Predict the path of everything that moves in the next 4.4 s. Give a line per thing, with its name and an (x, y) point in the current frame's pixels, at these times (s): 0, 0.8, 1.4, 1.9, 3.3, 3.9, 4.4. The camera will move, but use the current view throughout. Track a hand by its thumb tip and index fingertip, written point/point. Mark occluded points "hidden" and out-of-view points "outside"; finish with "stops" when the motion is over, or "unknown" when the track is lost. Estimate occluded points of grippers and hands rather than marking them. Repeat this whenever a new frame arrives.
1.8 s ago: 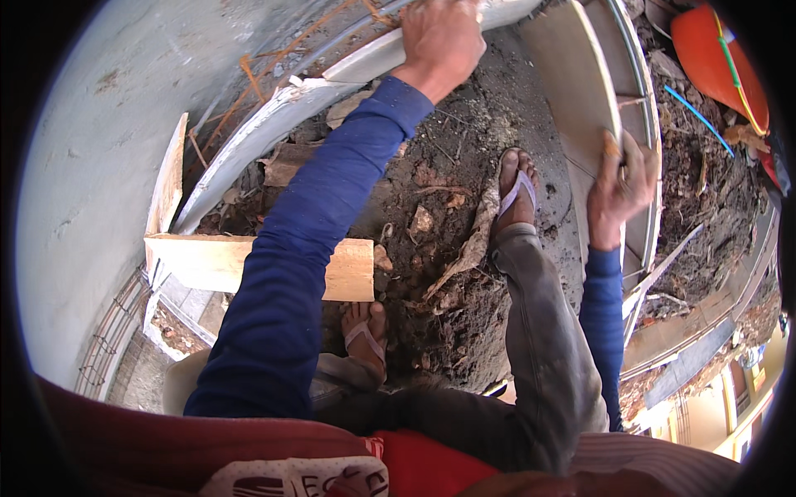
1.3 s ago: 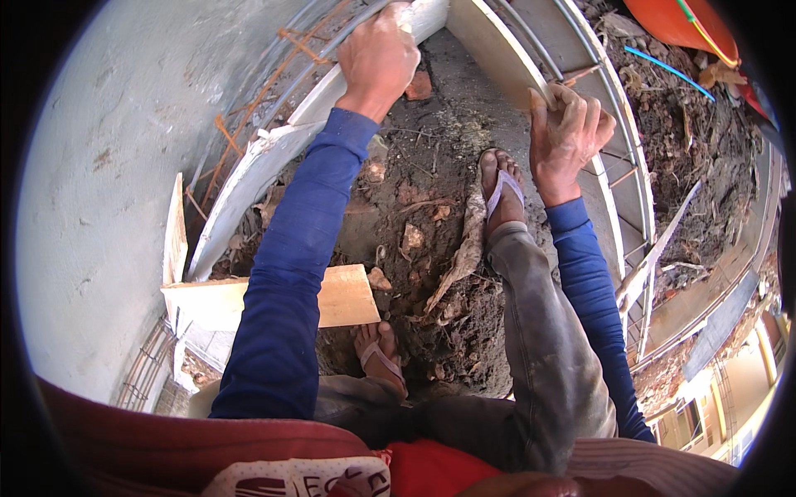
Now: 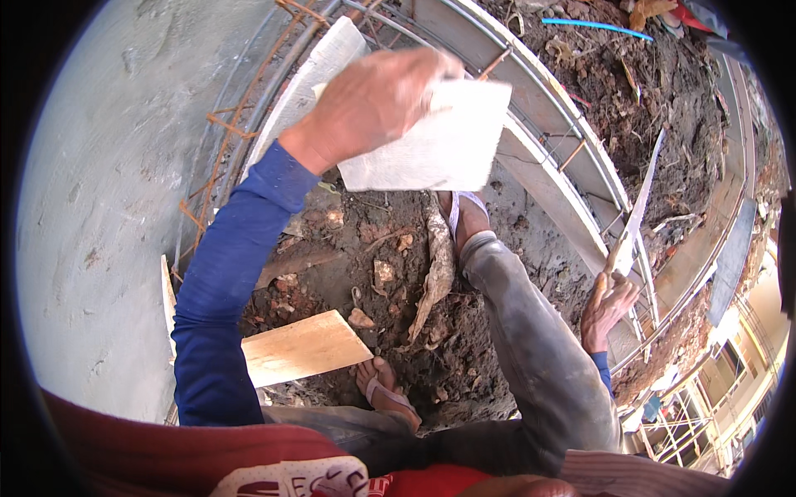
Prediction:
short pale square board: (425, 137) (507, 84) (501, 91) stops
hand saw with pale handle: (631, 230) (657, 240) (677, 107) (677, 87) (667, 32) (681, 64) (629, 13)
left hand: (439, 94)/(443, 74) (496, 16)/(483, 11) (498, 15)/(470, 26) (498, 20)/(472, 36) stops
right hand: (601, 273)/(617, 273) (637, 316)/(643, 308) (677, 182)/(670, 179) (685, 160)/(687, 166) (674, 102)/(670, 118) (697, 131)/(696, 151) (641, 93)/(640, 107)

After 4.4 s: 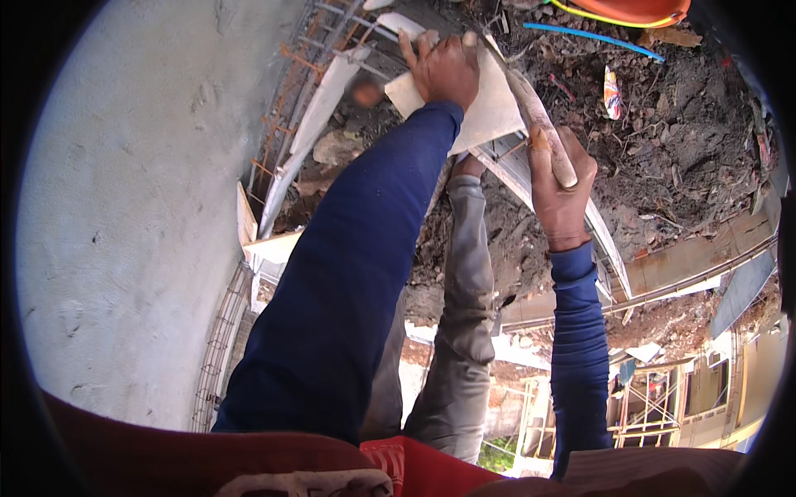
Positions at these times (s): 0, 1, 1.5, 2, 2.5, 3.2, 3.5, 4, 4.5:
hand saw with pale handle: (525, 99) (545, 140) (528, 107) (565, 187) (555, 142) (568, 190) (546, 159) (564, 188) (557, 167)
right hand: (539, 151)/(538, 159) (558, 183)/(557, 154) (539, 153)/(539, 151) (571, 228)/(571, 223) (554, 174)/(550, 173) (580, 241)/(574, 240) (561, 206)/(557, 194) (573, 224)/(562, 216) (562, 205)/(558, 197)

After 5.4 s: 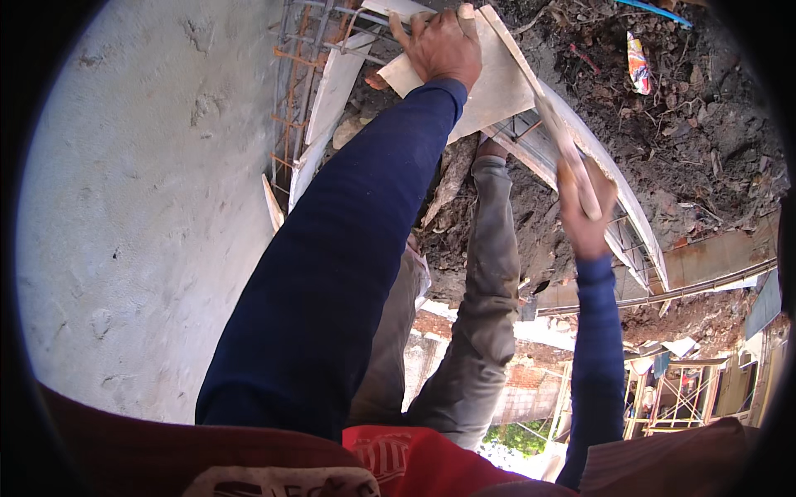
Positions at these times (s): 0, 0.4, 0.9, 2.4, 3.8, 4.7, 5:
hand saw with pale handle: (553, 124) (554, 132) (547, 113) (588, 199) (583, 202) (577, 183) (545, 115)
left hand: (468, 17)/(456, 12) (460, 20)/(452, 14) (460, 17)/(449, 25) (457, 16)/(439, 20) (449, 20)/(439, 11) (449, 20)/(436, 9) (459, 12)/(441, 15)
right hand: (561, 172)/(559, 171) (564, 194)/(566, 190) (553, 153)/(549, 159) (586, 238)/(589, 207) (592, 239)/(591, 213) (580, 226)/(581, 224) (550, 143)/(552, 150)

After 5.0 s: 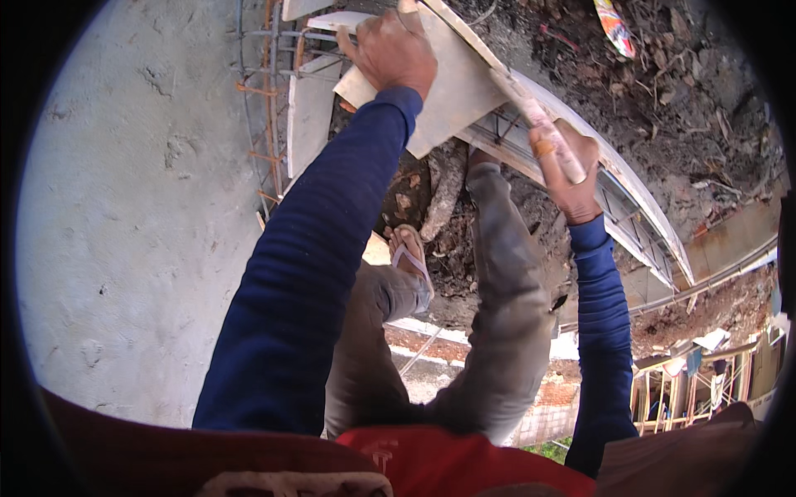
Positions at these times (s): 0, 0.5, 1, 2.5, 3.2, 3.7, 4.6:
short pale square board: (429, 82) (430, 75) (410, 48) (410, 43) (351, 25) (326, 164) (381, 87)
hand saw with pale handle: (522, 102) (532, 117) (516, 76) (609, 219) (619, 136) stops
left hand: (410, 11)/(396, 20) (415, 15)/(400, 16) outside outside (305, 2)/outside (313, 165)/(297, 157) (366, 85)/(354, 82)
right hand: (535, 135)/(540, 143) (545, 156)/(553, 159) (525, 125)/(531, 130) (601, 245)/(606, 242) (544, 273)/(559, 276) (576, 306)/(586, 304) (367, 348)/(386, 295)

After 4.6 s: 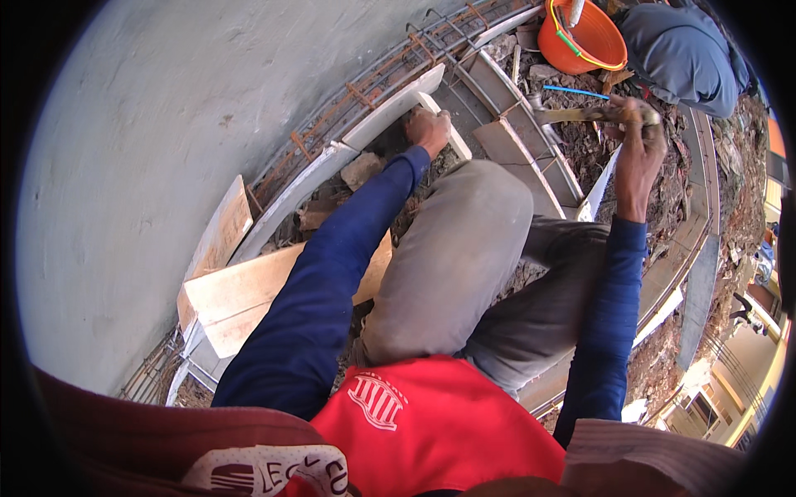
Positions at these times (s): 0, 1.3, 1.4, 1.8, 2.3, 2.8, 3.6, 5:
short pale square board: (445, 127) (447, 98) (450, 97) (454, 102) (453, 102) (451, 103) (451, 100) (439, 89)
longer white board: (392, 108) (392, 108) (392, 108) (403, 100) (400, 102) (377, 121) (406, 98) (393, 103)
hammer: (595, 116) (556, 131) stops
left hand: (441, 118)/(422, 116) (466, 104)/(437, 95) (448, 102)/(424, 90) (402, 105)/(388, 95) (403, 104)/(393, 95) (404, 103)/(397, 93) (406, 107)/(397, 92) (385, 77)/(379, 68)
right hand: (633, 105)/(627, 98) (472, 117)/(472, 103) (468, 119)/(468, 109) (475, 110)/(478, 102) (474, 106)/(477, 103) (470, 99)/(475, 96) (470, 101)/(473, 99) (448, 82)/(447, 71)

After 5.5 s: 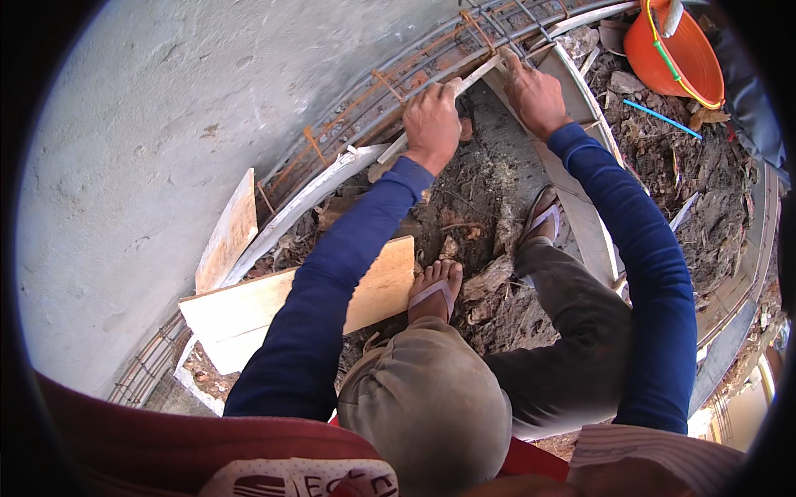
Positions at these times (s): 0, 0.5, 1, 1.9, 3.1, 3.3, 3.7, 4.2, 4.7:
short pale square board: (504, 89) (507, 104) (555, 162) (503, 122) (508, 120) (514, 118) (516, 115) (518, 116) (507, 123)
longer white board: (448, 97) (457, 88) (451, 147) (458, 174) (472, 172) (472, 169) (484, 167) (467, 156) (458, 158)
left hand: (452, 105)/(455, 80) (451, 103)/(460, 81) (477, 192)/(494, 169) (476, 132)/(444, 93) (492, 136)/(472, 88) (493, 136)/(471, 88) (507, 133)/(498, 95) (524, 157)/(525, 154) (502, 176)/(518, 172)
right hand: (514, 79)/(508, 52) (505, 80)/(509, 55) (543, 150)/(556, 130) (523, 173)/(532, 152) (523, 180)/(530, 152) (529, 177)/(534, 151) (530, 171)/(532, 158) (583, 157)/(585, 146) (685, 66)/(685, 67)

